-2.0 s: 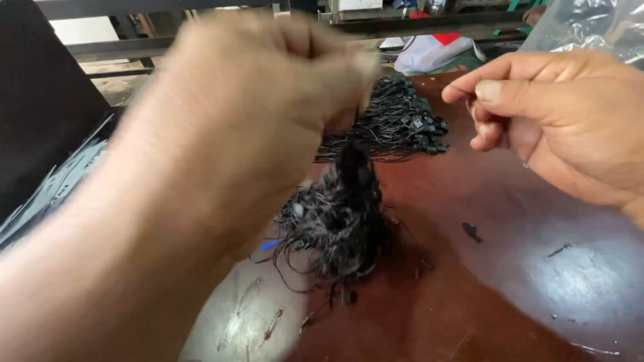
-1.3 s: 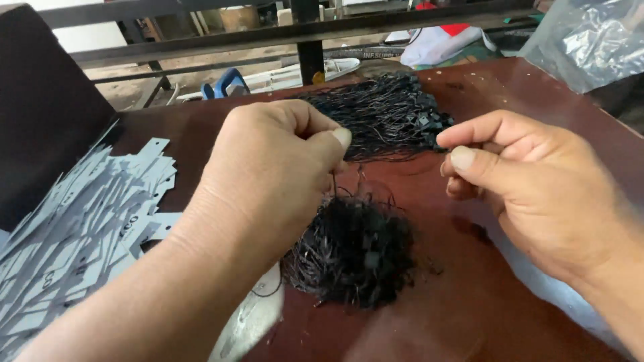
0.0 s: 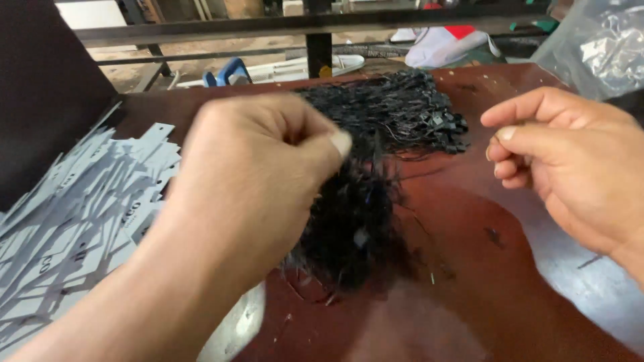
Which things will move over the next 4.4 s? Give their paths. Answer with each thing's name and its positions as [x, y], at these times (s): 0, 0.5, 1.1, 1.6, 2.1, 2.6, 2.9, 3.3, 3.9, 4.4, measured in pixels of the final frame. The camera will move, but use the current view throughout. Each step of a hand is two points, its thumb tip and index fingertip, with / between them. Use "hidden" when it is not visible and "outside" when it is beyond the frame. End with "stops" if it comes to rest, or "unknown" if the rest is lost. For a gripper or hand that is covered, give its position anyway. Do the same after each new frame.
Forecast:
tangled clump of black tag strings: [348, 219] [333, 237] [380, 220] [363, 235] [395, 215] [370, 232] [386, 247] [373, 252] [378, 209] [362, 224]
left hand: [342, 114]/[338, 157] [291, 123]/[291, 146] [367, 169]/[382, 153] [301, 204]/[311, 202] [392, 203]/[369, 181] [346, 177]/[342, 196] [380, 160]/[380, 167] [341, 113]/[339, 118] [340, 144]/[332, 172] [281, 190]/[283, 210]
right hand: [498, 131]/[484, 120] [466, 141]/[462, 150] [423, 150]/[424, 174] [609, 34]/[599, 41] [538, 63]/[509, 54] [545, 102]/[530, 86] [410, 159]/[394, 163] [392, 212]/[396, 219] [432, 173]/[420, 161] [493, 141]/[474, 141]

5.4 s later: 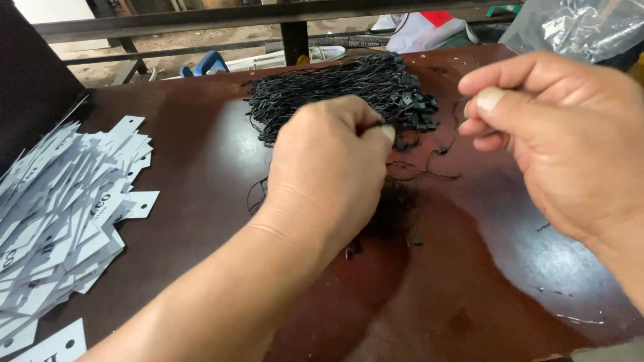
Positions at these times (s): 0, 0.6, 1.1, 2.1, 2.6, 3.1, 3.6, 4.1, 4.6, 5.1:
tangled clump of black tag strings: [387, 209] [300, 212] [386, 241] [357, 229] [340, 233] stops
black tag string: hidden [454, 88] outside [419, 187] [349, 96] [343, 82] [341, 86] hidden hidden hidden
black tag string: hidden [410, 168] [410, 168] [410, 168] [410, 168] [410, 168] [410, 168] [418, 171] [403, 91] [339, 98]
left hand: [380, 134]/[378, 152] [261, 150]/[264, 177] [434, 102]/[361, 42] [311, 186]/[298, 198] [261, 99]/[254, 118] [259, 88]/[259, 101] [260, 96]/[265, 106] [300, 124]/[308, 127] [386, 118]/[376, 139] [262, 110]/[257, 130]
right hand: [481, 95]/[463, 86] [494, 70]/[494, 77] outside/[474, 3] [450, 177]/[438, 176] [429, 82]/[437, 80] [422, 71]/[420, 69] [420, 72]/[417, 69] [445, 154]/[442, 156] [456, 92]/[452, 85] [446, 88]/[448, 93]

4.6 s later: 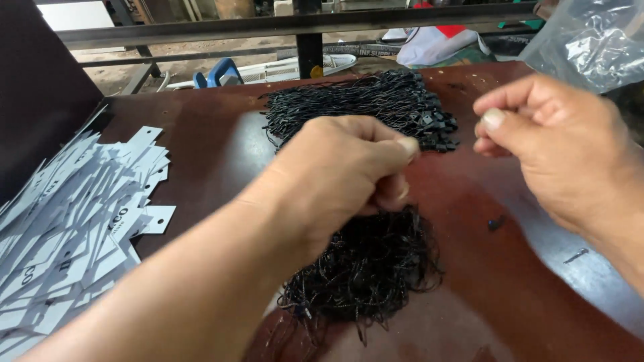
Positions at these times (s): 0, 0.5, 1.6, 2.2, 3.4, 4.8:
tangled clump of black tag strings: [360, 263] [360, 263] [360, 263] [366, 232] [400, 255] [344, 241]
black tag string: [448, 136] [368, 129] hidden hidden hidden hidden
black tag string: hidden hidden hidden hidden [420, 176] [434, 130]
left hand: [413, 148]/[404, 170] [281, 131]/[276, 151] [314, 175]/[316, 172] [358, 202]/[346, 189] [426, 194]/[419, 167] [407, 141]/[395, 168]
right hand: [482, 117]/[477, 109] [469, 110]/[472, 116] [439, 196]/[422, 183] [427, 225]/[419, 204] [439, 169]/[439, 170] [469, 126]/[458, 124]

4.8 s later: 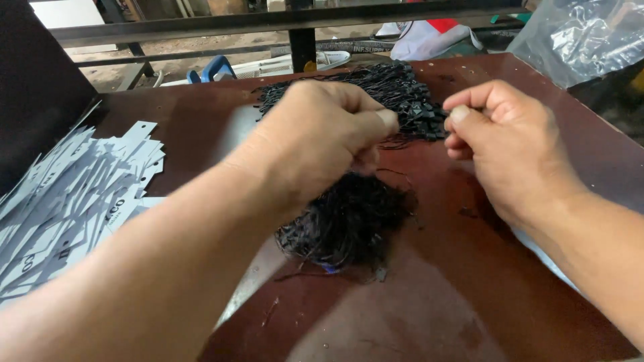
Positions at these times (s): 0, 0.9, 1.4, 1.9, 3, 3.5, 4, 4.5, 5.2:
tangled clump of black tag strings: [344, 221] [344, 221] [344, 221] [344, 222] [343, 234] stops
black tag string: [421, 115] [357, 77] hidden hidden hidden hidden hidden hidden hidden
black tag string: hidden hidden hidden hidden [390, 149] [370, 83] [363, 114] [354, 101] hidden
left hand: [394, 124]/[382, 149] [267, 90]/[274, 101] [294, 109]/[289, 107] [329, 191]/[329, 187] [360, 130]/[364, 114] [300, 54]/[298, 74] [278, 114]/[267, 128] [279, 110]/[280, 118] [330, 128]/[320, 127]
right hand: [455, 112]/[446, 110] [441, 71]/[436, 72] [436, 90]/[424, 80] [415, 159]/[401, 159] [388, 113]/[390, 130] [436, 104]/[426, 116] [445, 106]/[452, 104] [425, 87]/[426, 83] [434, 121]/[424, 106]

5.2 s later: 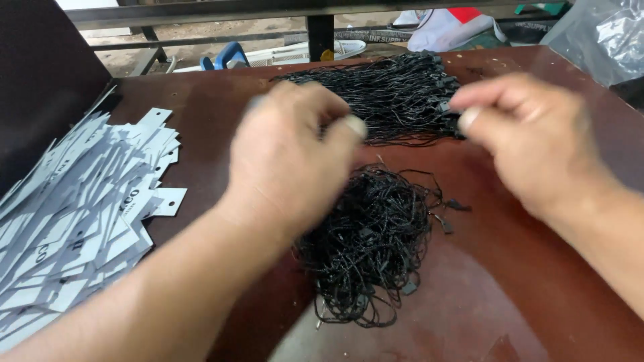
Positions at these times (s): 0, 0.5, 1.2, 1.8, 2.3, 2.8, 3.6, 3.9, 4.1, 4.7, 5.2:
tangled clump of black tag strings: [364, 236] [362, 228] [365, 226] [348, 240] [349, 232] [349, 232] [363, 233] [358, 233] [356, 231] [373, 242] [392, 272]
black tag string: hidden [424, 160] [415, 165] [444, 105] [385, 86] [382, 98] hidden hidden hidden hidden hidden
left hand: [355, 122]/[343, 121] [347, 163]/[341, 172] [351, 150]/[343, 161] [377, 132]/[381, 151] [290, 97]/[290, 109] [292, 107]/[296, 114] [364, 194]/[354, 186] [342, 178]/[343, 178] [339, 171]/[338, 171] [358, 180]/[332, 146] [435, 166]/[433, 187]
right hand: [467, 118]/[456, 102] [453, 156]/[441, 155] [444, 167]/[455, 185] [517, 72]/[534, 69] [481, 73]/[476, 79] [476, 79]/[464, 72] [479, 186]/[467, 172] [478, 179]/[476, 189] [420, 202]/[406, 182] [465, 154]/[458, 162] [460, 148]/[445, 151]

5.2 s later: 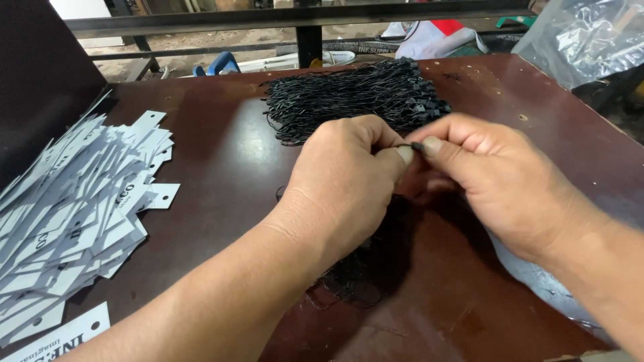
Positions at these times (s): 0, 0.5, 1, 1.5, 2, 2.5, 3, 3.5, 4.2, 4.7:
tangled clump of black tag strings: [367, 246] [367, 246] [367, 246] [323, 214] [331, 223] [330, 230] [339, 240] [337, 262] stops
black tag string: [404, 147] [399, 151] [435, 110] [445, 51] [411, 102] [416, 129] [400, 157] [374, 130] [364, 123] hidden
left hand: [402, 154]/[401, 172] [383, 164]/[383, 184] [417, 129]/[402, 158] [361, 105]/[355, 138] [358, 89]/[364, 91] [352, 132]/[353, 127] [313, 167]/[315, 170] [291, 132]/[301, 143] [291, 129]/[292, 132] [284, 156]/[301, 160]
right hand: [427, 140]/[414, 144] [416, 144]/[411, 147] [458, 76]/[456, 82] [522, 23]/[522, 25] [464, 117]/[460, 131] [482, 107]/[472, 121] [464, 120]/[460, 130] [457, 121]/[454, 127] [437, 111]/[433, 113] [453, 95]/[444, 105]

